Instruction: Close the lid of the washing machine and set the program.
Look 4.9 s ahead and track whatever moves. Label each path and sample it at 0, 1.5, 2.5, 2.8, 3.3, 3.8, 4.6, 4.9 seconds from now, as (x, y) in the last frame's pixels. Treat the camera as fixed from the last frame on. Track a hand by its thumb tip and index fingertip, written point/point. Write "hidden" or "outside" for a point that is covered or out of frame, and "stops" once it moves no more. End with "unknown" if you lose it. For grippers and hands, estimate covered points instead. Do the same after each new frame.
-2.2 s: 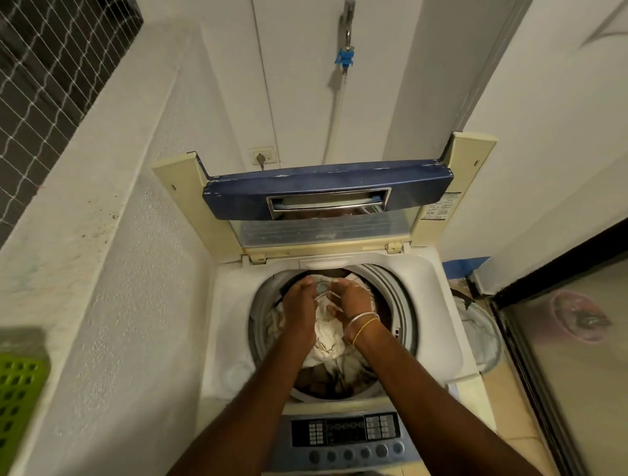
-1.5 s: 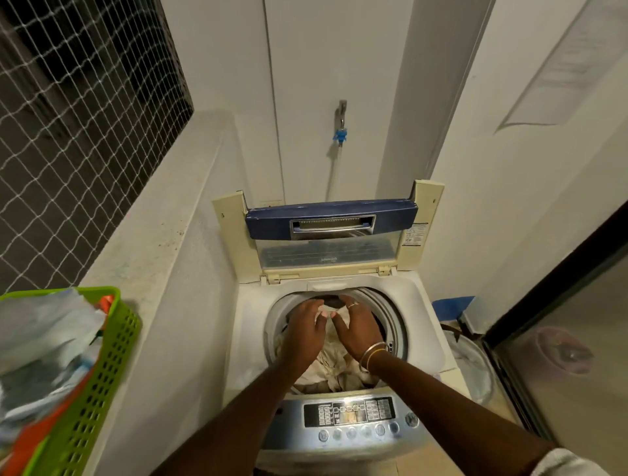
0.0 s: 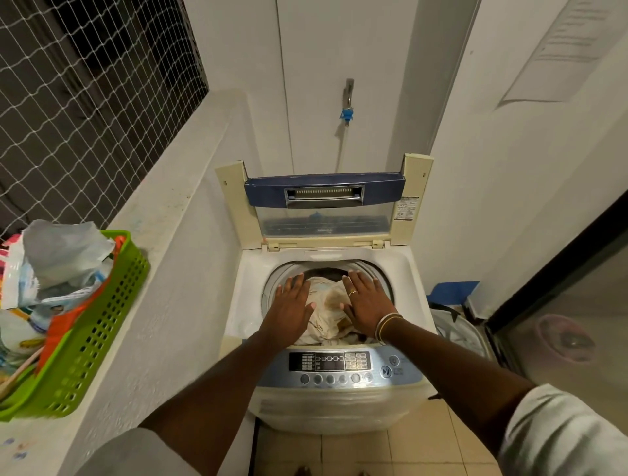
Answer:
blue and cream washing machine lid: (325, 203) (323, 207) (324, 260) (326, 274) (327, 281) stops
left hand: (313, 302)/(307, 278) (309, 220)/(318, 201) (317, 286)/(310, 293) (305, 328)/(308, 332) (301, 345)/(312, 345) (302, 352)/(310, 336) (310, 415)/(305, 379) (329, 421)/(319, 382)
right hand: (342, 301)/(346, 274) (328, 219)/(331, 204) (331, 288)/(339, 290) (334, 321)/(339, 325) (342, 342)/(340, 339) (342, 338)/(344, 328) (329, 414)/(340, 374) (343, 422)/(352, 378)

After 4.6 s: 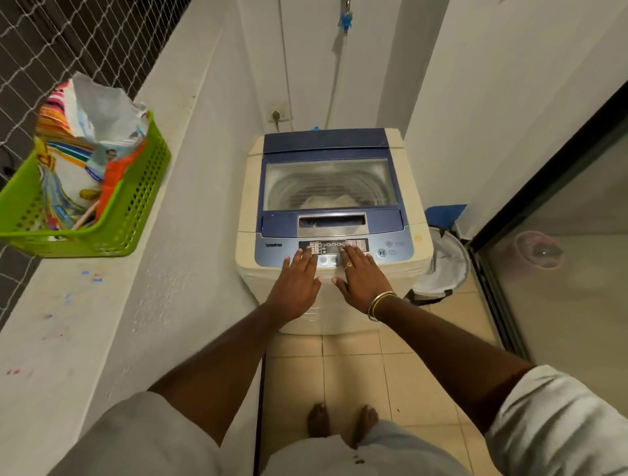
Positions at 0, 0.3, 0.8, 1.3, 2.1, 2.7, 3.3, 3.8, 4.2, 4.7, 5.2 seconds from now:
left hand: (320, 279)/(314, 256) (336, 281)/(327, 255) (346, 285)/(331, 257) (360, 279)/(344, 249) (345, 279)/(330, 250) (339, 284)/(325, 257) (345, 280)/(333, 252) (344, 280)/(330, 253) (336, 279)/(322, 251) (335, 281)/(321, 254) (337, 286)/(323, 257)
right hand: (336, 277)/(344, 250) (348, 280)/(355, 251) (353, 288)/(361, 258) (370, 275)/(384, 248) (376, 268)/(381, 246) (349, 285)/(356, 258) (365, 274)/(382, 249) (383, 266)/(385, 251) (386, 271)/(386, 254) (349, 279)/(360, 249) (347, 288)/(361, 255)

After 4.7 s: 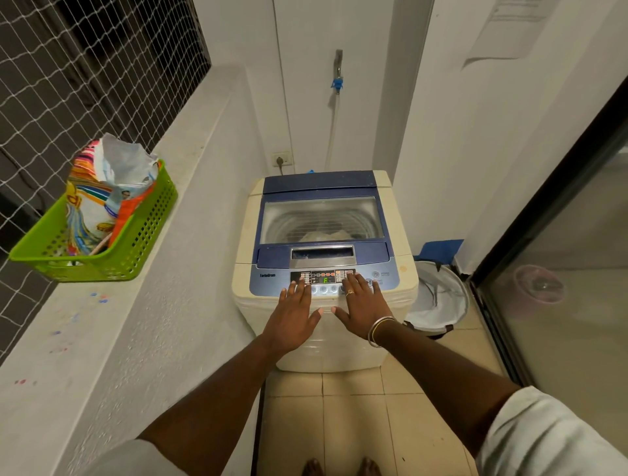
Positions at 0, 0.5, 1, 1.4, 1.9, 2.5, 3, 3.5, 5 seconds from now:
left hand: (320, 307)/(308, 282) (321, 312)/(310, 284) (317, 316)/(306, 288) (316, 314)/(304, 287) (318, 313)/(305, 286) (315, 313)/(303, 287) (300, 314)/(289, 288) (302, 310)/(290, 285) (321, 316)/(306, 285)
right hand: (333, 305)/(345, 278) (330, 313)/(345, 282) (326, 315)/(340, 283) (322, 313)/(336, 282) (321, 311)/(333, 281) (317, 314)/(328, 290) (311, 326)/(312, 294) (317, 326)/(311, 292) (322, 313)/(336, 281)

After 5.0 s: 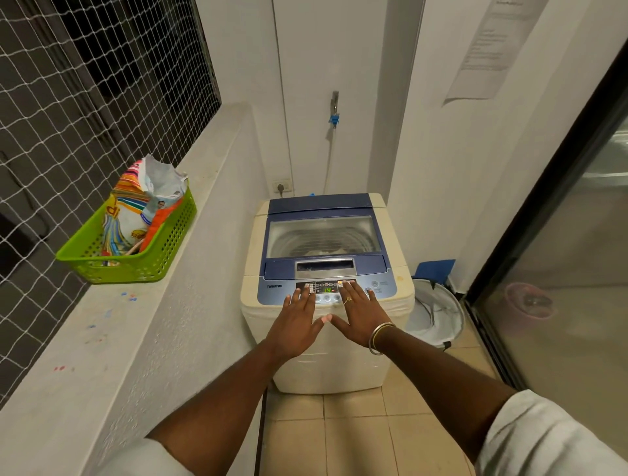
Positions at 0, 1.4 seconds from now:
right hand: (328, 313)/(340, 286) (347, 321)/(363, 295)

